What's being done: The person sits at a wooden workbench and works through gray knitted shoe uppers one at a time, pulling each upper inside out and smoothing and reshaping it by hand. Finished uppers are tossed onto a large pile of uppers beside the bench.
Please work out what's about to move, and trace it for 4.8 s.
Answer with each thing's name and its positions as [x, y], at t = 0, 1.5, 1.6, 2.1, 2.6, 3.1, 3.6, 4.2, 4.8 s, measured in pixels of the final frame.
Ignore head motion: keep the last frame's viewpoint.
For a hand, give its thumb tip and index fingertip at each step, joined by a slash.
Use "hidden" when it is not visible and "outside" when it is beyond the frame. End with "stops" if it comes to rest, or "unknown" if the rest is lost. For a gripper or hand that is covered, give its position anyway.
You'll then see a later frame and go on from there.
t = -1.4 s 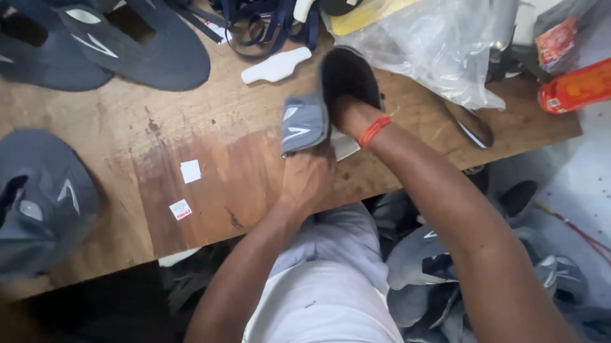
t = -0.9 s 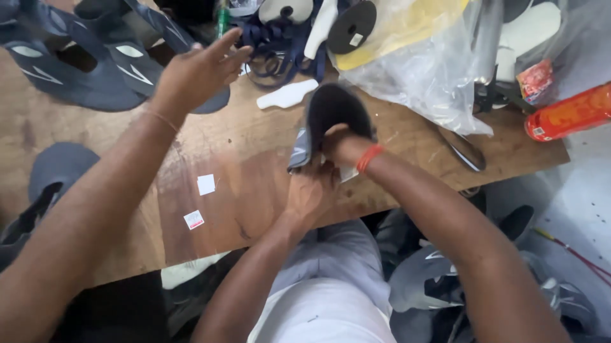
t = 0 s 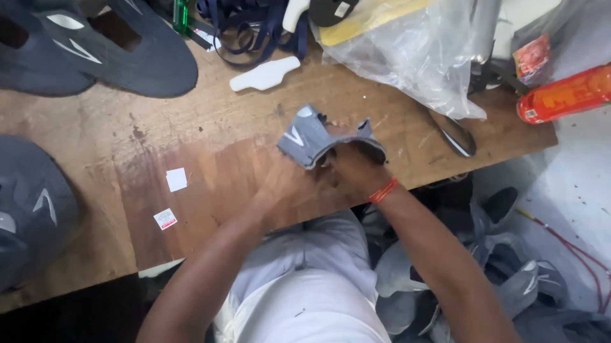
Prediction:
gray knitted shoe upper with white logo: [327, 139] [312, 114] [313, 122] [319, 130] [320, 128] [322, 160] [324, 142] [350, 135] [296, 121]
left hand: [326, 173]/[322, 155] [305, 154]/[311, 134] [305, 143]/[308, 126] [329, 137]/[320, 110] [315, 153]/[322, 132] [316, 169]/[321, 152] [318, 192]/[318, 176] [324, 172]/[327, 150] [317, 137]/[317, 128]
right hand: [328, 150]/[323, 134] [329, 155]/[321, 145] [329, 154]/[320, 139] [338, 156]/[332, 139] [334, 160]/[324, 142] [343, 173]/[331, 145] [345, 164]/[339, 149] [333, 165]/[331, 139] [332, 141]/[329, 136]

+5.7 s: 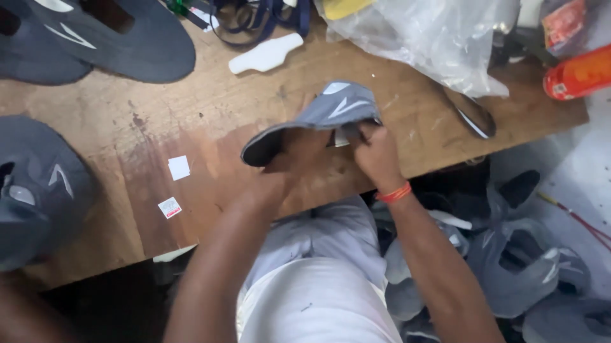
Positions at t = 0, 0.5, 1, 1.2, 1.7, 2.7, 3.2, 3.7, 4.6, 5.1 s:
gray knitted shoe upper with white logo: [315, 116] [315, 100] [310, 111] [313, 115] [315, 123] [312, 103] [311, 114] [286, 112] [338, 119] [347, 110]
left hand: [326, 126]/[334, 106] [329, 107]/[335, 86] [312, 123]/[316, 104] [313, 123]/[318, 105] [313, 143]/[319, 115] [295, 148]/[295, 134] [322, 171]/[325, 149] [318, 138]/[296, 104] [302, 127]/[305, 104] [309, 138]/[311, 120]
right hand: [348, 133]/[349, 122] [351, 134]/[346, 121] [355, 135]/[344, 123] [352, 141]/[341, 127] [341, 154]/[336, 133] [323, 124]/[318, 105] [321, 144]/[314, 117] [329, 118]/[329, 110] [330, 124]/[324, 105] [318, 122]/[323, 99]

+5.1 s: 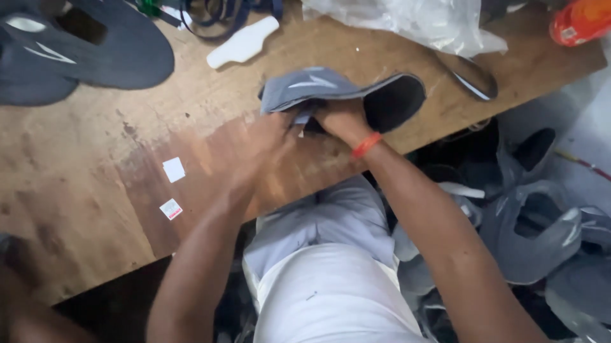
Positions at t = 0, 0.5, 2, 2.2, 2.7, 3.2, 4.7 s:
gray knitted shoe upper with white logo: [339, 93] [342, 92] [347, 96] [349, 98] [348, 97] [347, 108] [337, 111]
left hand: [302, 124]/[303, 106] [306, 116]/[299, 119] [312, 168]/[307, 168] [333, 163]/[332, 122] [355, 174]/[338, 123] [347, 192]/[331, 162] [383, 192]/[370, 175]
right hand: [313, 109]/[316, 85] [316, 106]/[322, 83] [339, 110]/[327, 84] [345, 110]/[333, 90] [356, 132]/[341, 117] [326, 145]/[312, 129] [422, 128]/[384, 138]

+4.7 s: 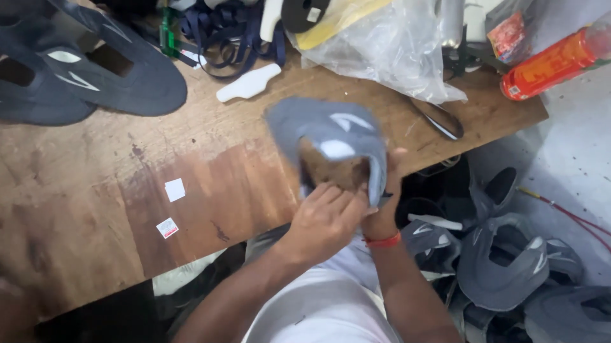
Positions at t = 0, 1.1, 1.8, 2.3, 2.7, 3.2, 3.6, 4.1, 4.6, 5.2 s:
gray knitted shoe upper with white logo: [329, 138] [333, 166] hidden hidden hidden hidden hidden hidden hidden hidden
gray knitted shoe upper with white logo: [115, 69] [115, 69] [115, 69] [114, 51] [313, 191] [305, 204] [301, 189] [308, 132] [308, 127] [296, 135]
left hand: [370, 208]/[359, 193] [376, 219]/[378, 205] [220, 52]/[207, 46] [183, 101]/[165, 72] [303, 202]/[320, 181] [301, 151]/[275, 90] [192, 125]/[186, 98] [322, 224]/[330, 214] [314, 154]/[309, 127] [311, 147]/[302, 126]
right hand: [402, 154]/[370, 163] [384, 172]/[372, 185] [313, 187]/[317, 190] [316, 173]/[321, 176] [354, 169]/[343, 143] [355, 172]/[329, 152] [354, 157]/[331, 138] [360, 136]/[358, 125] [297, 170]/[286, 155] [293, 170]/[281, 146]

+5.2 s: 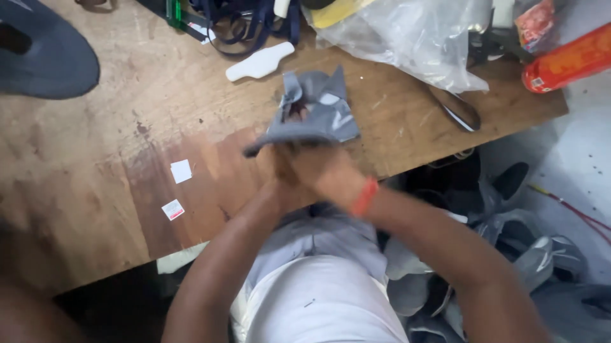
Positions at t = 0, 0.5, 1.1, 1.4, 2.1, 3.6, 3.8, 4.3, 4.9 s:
gray knitted shoe upper with white logo: [307, 119] [332, 89] [335, 94] [329, 106] [348, 77] [345, 90] [358, 104] [340, 87] [333, 91]
left hand: [318, 133]/[311, 109] [324, 104]/[324, 99] [337, 140]/[338, 102] [354, 168]/[339, 100] [338, 139]/[334, 108] [337, 152]/[342, 137] [333, 150]/[338, 137] [317, 115]/[322, 106] [324, 137]/[329, 109]
right hand: [301, 156]/[290, 130] [349, 123]/[345, 110] [345, 113]/[352, 111] [349, 143]/[349, 134] [340, 103]/[339, 101] [345, 118]/[343, 110] [342, 134]/[338, 113] [354, 138]/[342, 113] [345, 136]/[339, 112]

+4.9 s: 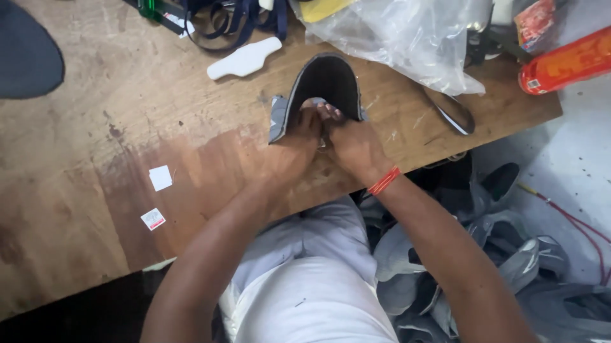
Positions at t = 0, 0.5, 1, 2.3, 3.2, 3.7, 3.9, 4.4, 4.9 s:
gray knitted shoe upper with white logo: [317, 93] [315, 120] [316, 117] [277, 108] [288, 126] [306, 125] [303, 128] [309, 128] [301, 129]
left hand: [309, 140]/[313, 111] [302, 155]/[311, 126] [312, 181]/[310, 167] [284, 145]/[290, 119] [296, 131]/[297, 111] [321, 127]/[322, 108] [322, 130]/[319, 110] [319, 120]/[313, 104] [304, 141]/[304, 122]
right hand: [330, 138]/[323, 113] [338, 148]/[321, 130] [334, 135]/[329, 125] [304, 135]/[305, 112] [317, 145]/[309, 128] [340, 143]/[334, 128] [334, 152]/[327, 134] [331, 153]/[332, 141] [313, 178]/[317, 143]

